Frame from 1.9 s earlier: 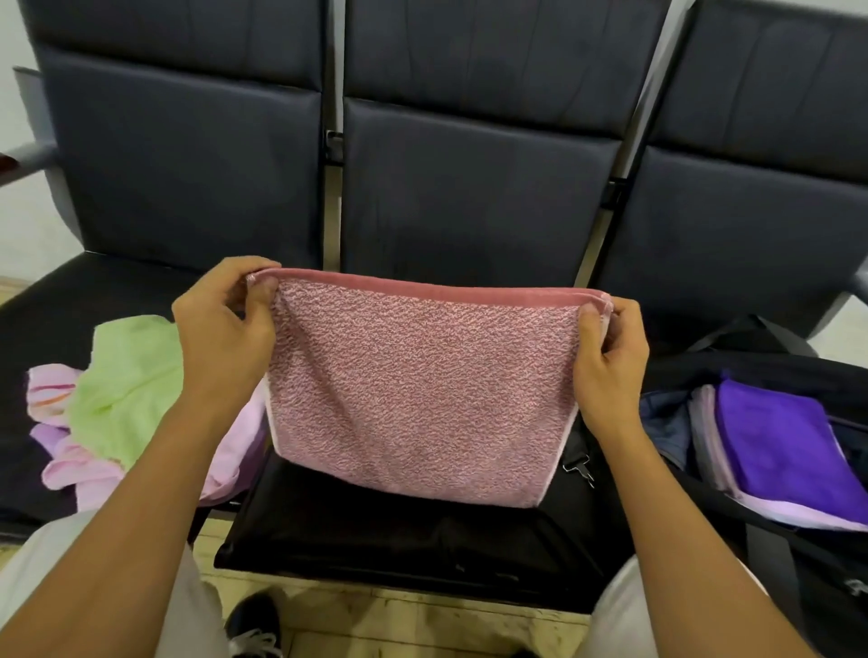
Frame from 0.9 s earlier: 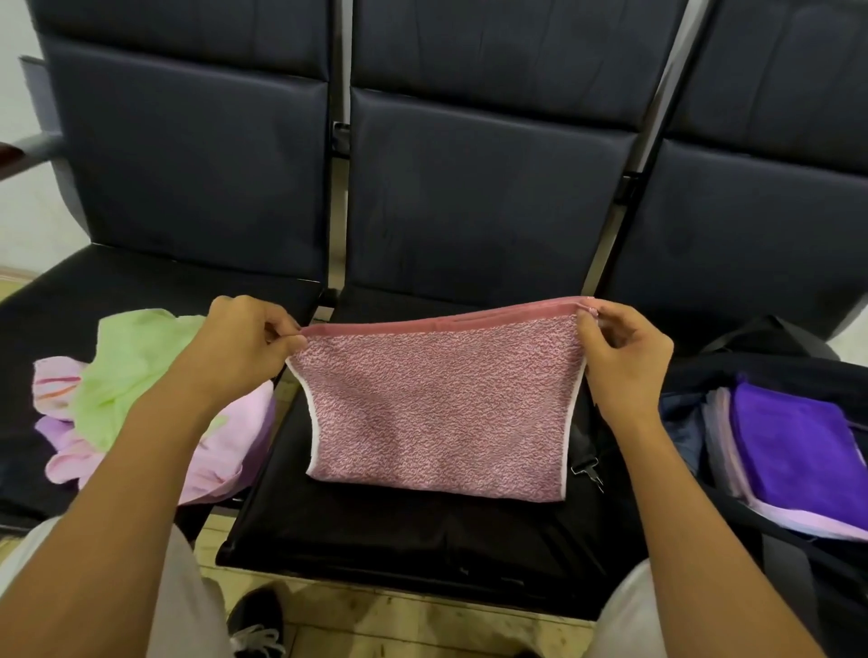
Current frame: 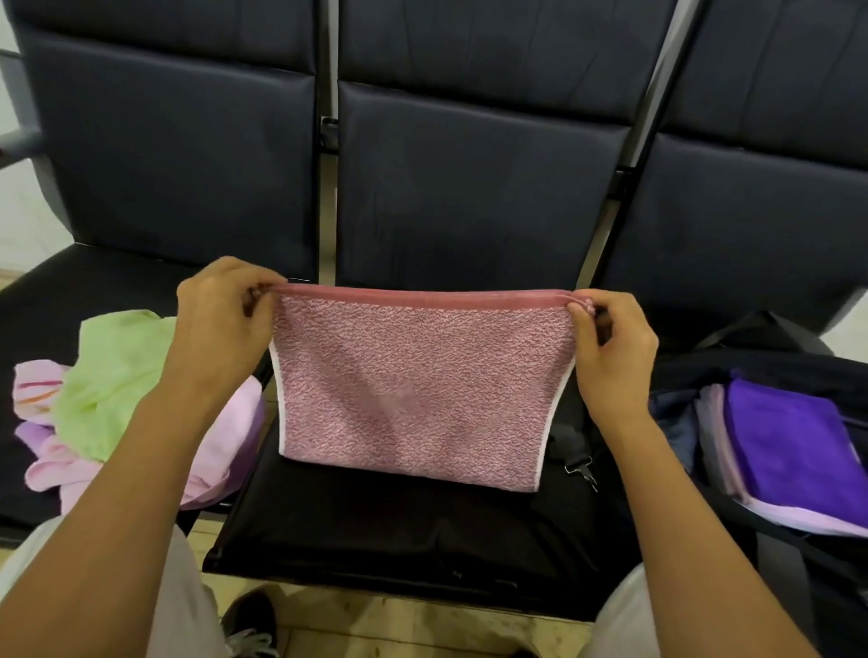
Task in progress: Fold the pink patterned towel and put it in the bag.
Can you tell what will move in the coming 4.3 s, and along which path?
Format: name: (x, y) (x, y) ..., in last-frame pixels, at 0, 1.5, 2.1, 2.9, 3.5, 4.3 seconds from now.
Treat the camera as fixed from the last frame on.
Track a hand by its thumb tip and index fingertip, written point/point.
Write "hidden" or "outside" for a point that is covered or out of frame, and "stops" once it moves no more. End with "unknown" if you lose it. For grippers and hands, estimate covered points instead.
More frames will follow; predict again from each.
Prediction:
pink patterned towel: (418, 385) (427, 376) (434, 392) (432, 419) (433, 401) (436, 365)
left hand: (266, 290)/(280, 276) (298, 256)/(296, 261) (392, 290)/(387, 297) (432, 295)/(442, 305) (430, 331)/(410, 271) (410, 270)/(408, 265)
right hand: (577, 303)/(575, 294) (583, 290)/(573, 307) (505, 301)/(499, 305) (441, 319)/(436, 310) (472, 311)/(456, 301) (518, 300)/(504, 286)

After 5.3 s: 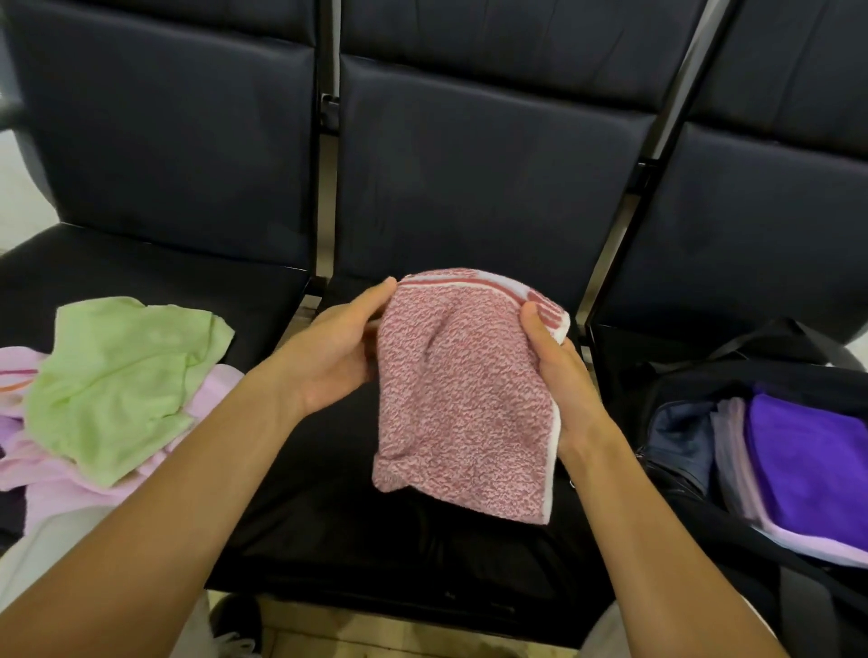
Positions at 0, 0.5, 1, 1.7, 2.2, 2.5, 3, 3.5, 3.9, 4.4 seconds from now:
pink patterned towel: (468, 393) (507, 360) (498, 355) (488, 344) (485, 358) (459, 397) (431, 430) (470, 363) (493, 351) (476, 380)
left hand: (403, 283)/(425, 300) (443, 423)/(436, 338) (393, 341)/(412, 322) (376, 296)/(399, 288) (411, 349)/(415, 337) (433, 338)/(440, 351) (421, 362)/(430, 367) (423, 335)/(437, 331) (427, 323)/(450, 324) (407, 344)/(407, 352)
right hand: (521, 305)/(497, 306) (586, 307)/(536, 311) (599, 324)/(560, 325) (588, 322)/(552, 322) (556, 302)/(529, 311) (501, 317)/(478, 317) (493, 370)/(477, 364) (533, 353)/(515, 327) (535, 362)/(514, 339) (534, 369)/(561, 388)

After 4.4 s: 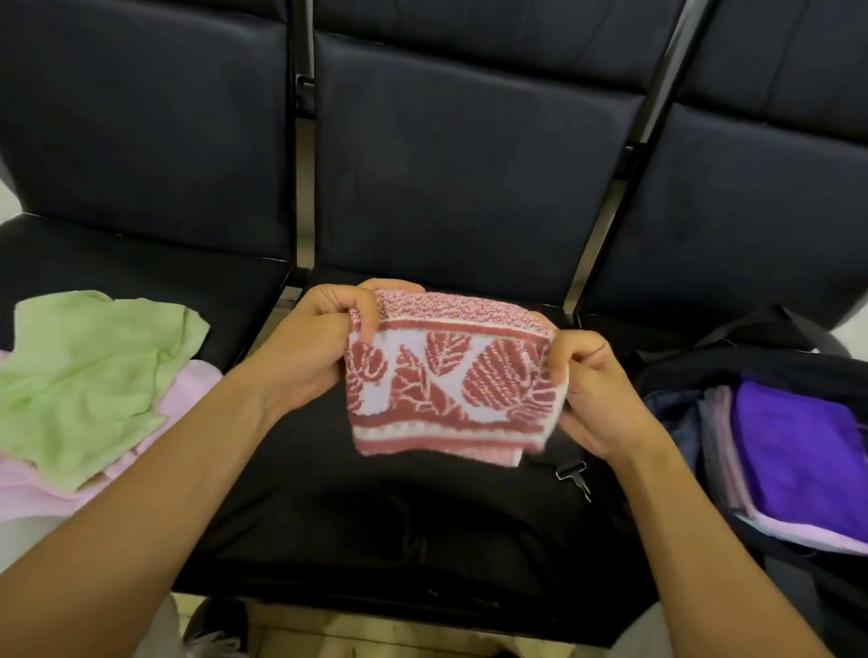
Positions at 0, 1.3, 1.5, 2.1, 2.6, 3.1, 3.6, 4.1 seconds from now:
pink patterned towel: (452, 373) (438, 354) (428, 352) (435, 348) (452, 346) (441, 343) (435, 344) (454, 348)
left hand: (381, 336)/(376, 345) (374, 269)/(392, 279) (369, 270)/(384, 275) (375, 281)/(383, 273) (402, 298)/(394, 238) (394, 297)/(386, 245) (401, 309)/(374, 247) (423, 325)/(379, 234)
right hand: (513, 360)/(539, 381) (532, 318)/(523, 303) (518, 325)/(505, 316) (530, 316)/(512, 305) (543, 308)/(526, 297) (531, 311)/(492, 322) (524, 313)/(485, 328) (536, 318)/(522, 321)

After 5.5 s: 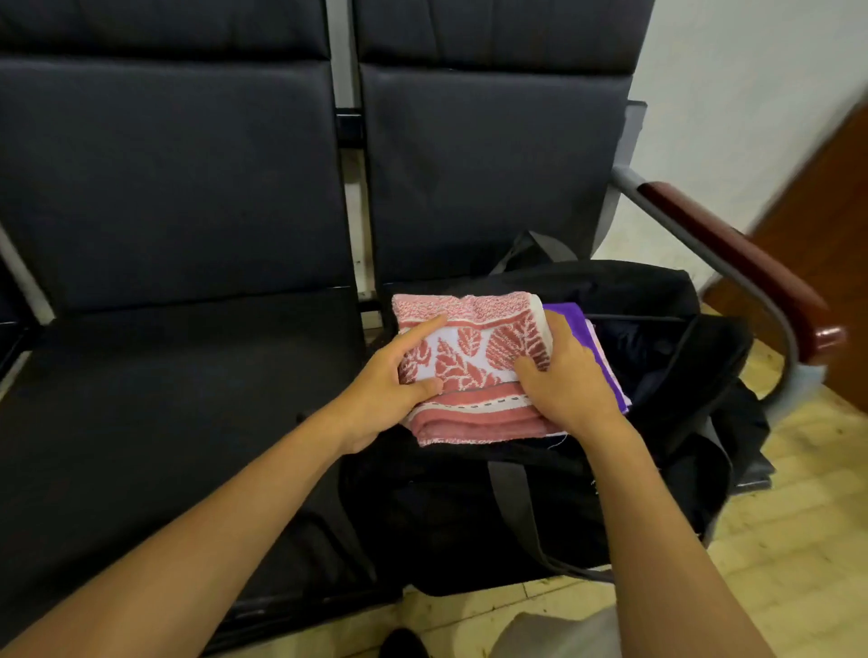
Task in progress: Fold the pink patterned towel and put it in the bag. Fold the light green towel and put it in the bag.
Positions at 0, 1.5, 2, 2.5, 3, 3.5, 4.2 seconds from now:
pink patterned towel: (475, 366) (566, 341) (513, 368) stops
left hand: (445, 377)/(448, 312) (450, 346)/(457, 323) (149, 402)/(158, 410) outside outside outside outside
right hand: (515, 354)/(529, 314) (471, 313)/(477, 306) (182, 364)/(145, 393) outside outside outside (0, 354)/outside

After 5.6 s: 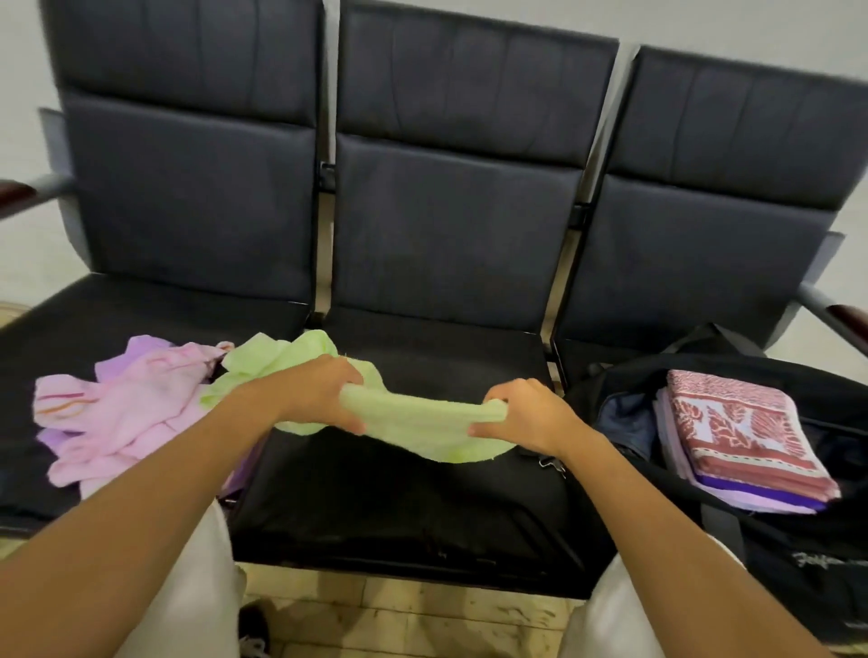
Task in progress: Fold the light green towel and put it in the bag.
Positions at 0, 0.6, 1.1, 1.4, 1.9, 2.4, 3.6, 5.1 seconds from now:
light green towel: (366, 404) (401, 309) (424, 337) (471, 406) (446, 378) (486, 131) (410, 476) (413, 467)
left hand: (369, 425)/(349, 414) (297, 190)/(328, 219) outside outside (323, 64)/(298, 78) outside (348, 413)/(303, 429) (361, 362)/(355, 374)
right hand: (464, 430)/(482, 423) (586, 258)/(632, 282) outside (756, 45)/(769, 127) (679, 152)/(671, 152) outside (523, 495)/(525, 481) (513, 388)/(509, 390)

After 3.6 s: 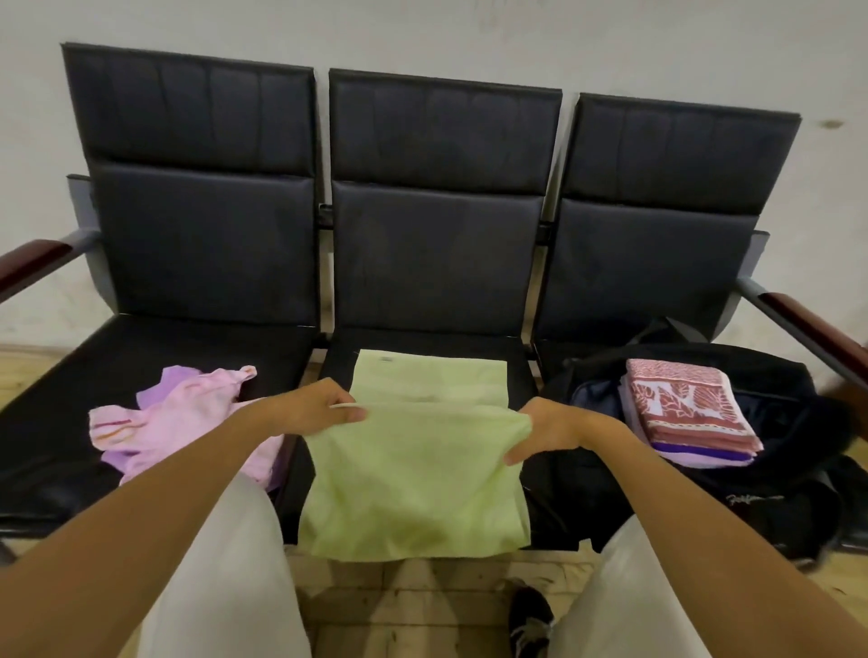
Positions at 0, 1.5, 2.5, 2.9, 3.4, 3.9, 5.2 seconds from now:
light green towel: (420, 461) (420, 448) (414, 449) (411, 435) (410, 442) (409, 440) (413, 407)
left hand: (372, 412)/(336, 429) (370, 375)/(367, 385) (344, 365)/(338, 372) (336, 354)/(332, 358) (347, 371)/(344, 368) (359, 365)/(352, 366) (324, 360)/(321, 361)
right hand: (508, 464)/(509, 454) (498, 386)/(495, 389) (484, 374)/(484, 378) (482, 364)/(483, 362) (472, 386)/(477, 385) (461, 377)/(470, 379) (503, 342)/(498, 343)

